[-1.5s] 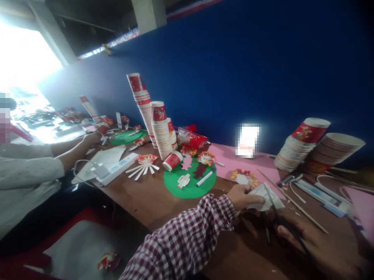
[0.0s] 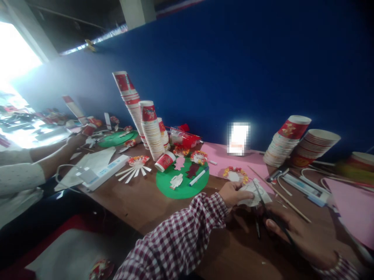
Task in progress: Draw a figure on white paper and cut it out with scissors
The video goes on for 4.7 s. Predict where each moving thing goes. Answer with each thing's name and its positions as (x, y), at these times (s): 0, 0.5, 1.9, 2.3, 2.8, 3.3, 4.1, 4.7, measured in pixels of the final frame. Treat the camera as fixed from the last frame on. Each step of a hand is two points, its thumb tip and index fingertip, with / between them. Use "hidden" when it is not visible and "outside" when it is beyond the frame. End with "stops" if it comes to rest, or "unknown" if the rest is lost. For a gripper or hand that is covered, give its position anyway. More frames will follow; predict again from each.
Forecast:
white paper figure cutout: (254, 194) (253, 194) (252, 194) (254, 195) (257, 197) (259, 198) (260, 201) (260, 201)
left hand: (258, 196)/(255, 192) (257, 196)/(254, 192) (258, 195)/(254, 194) (262, 195)/(259, 197) (265, 198)/(260, 199) stops
right hand: (264, 221)/(254, 214) (264, 221)/(255, 214) (263, 220)/(259, 218) (267, 218)/(261, 218) (266, 219)/(261, 219) (265, 216)/(260, 216) (265, 215)/(253, 206) (264, 216)/(253, 205)

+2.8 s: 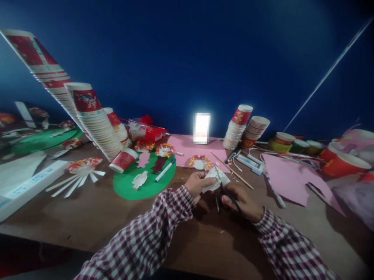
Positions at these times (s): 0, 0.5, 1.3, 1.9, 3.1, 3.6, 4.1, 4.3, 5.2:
right hand: (222, 197)/(220, 198) (221, 195)/(218, 195) (221, 194)/(213, 188) (220, 195)/(213, 187) (219, 195)/(212, 186) (220, 194)/(212, 187) (221, 196)/(214, 192) stops

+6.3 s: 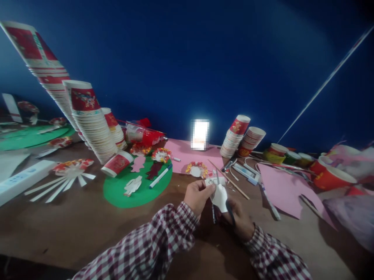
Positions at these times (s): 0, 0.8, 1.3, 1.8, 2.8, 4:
right hand: (216, 212)/(211, 200) (213, 209)/(212, 199) (213, 208)/(212, 201) (216, 206)/(217, 207) (213, 208)/(216, 207) (213, 205)/(213, 204)

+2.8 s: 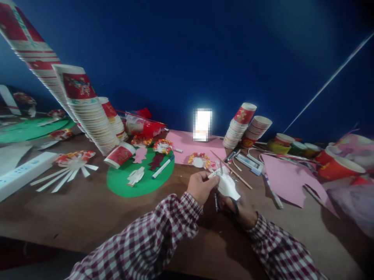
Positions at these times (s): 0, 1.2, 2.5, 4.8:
right hand: (217, 198)/(219, 196) (216, 194)/(215, 193) (216, 192)/(222, 206) (216, 192)/(218, 194)

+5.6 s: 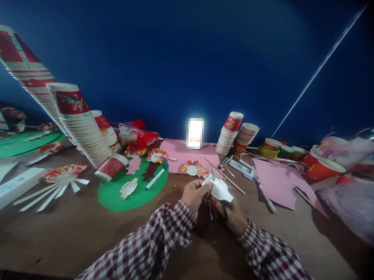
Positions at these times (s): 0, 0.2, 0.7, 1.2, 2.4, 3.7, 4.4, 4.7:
white paper figure cutout: (219, 189) (216, 191) (210, 187) (206, 183) (198, 178) (204, 188) (209, 191) (209, 191)
black-handled scissors: (216, 198) (216, 199) (215, 195) (213, 194) (210, 194) (214, 195) stops
left hand: (215, 182)/(209, 188) (211, 182)/(209, 184) (209, 179)/(206, 180) (207, 177)/(205, 176) (200, 172)/(198, 172) (208, 179)/(204, 180) (212, 183)/(205, 185) (212, 182)/(205, 185)
right hand: (209, 199)/(208, 199) (209, 202)/(206, 194) (211, 204)/(205, 194) (211, 200)/(211, 203) (213, 202)/(210, 206) (214, 200)/(213, 205) stops

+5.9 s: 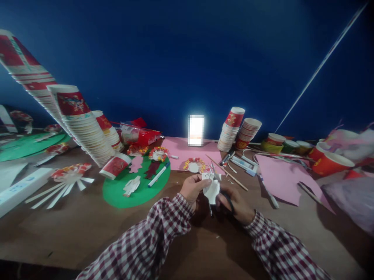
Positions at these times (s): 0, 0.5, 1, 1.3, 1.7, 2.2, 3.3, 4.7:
right hand: (218, 196)/(211, 196) (218, 196)/(211, 195) (218, 196)/(213, 198) (216, 196)/(212, 196) (216, 198)/(211, 196) (217, 196)/(211, 196) (215, 196)/(216, 202) (214, 197)/(215, 200)

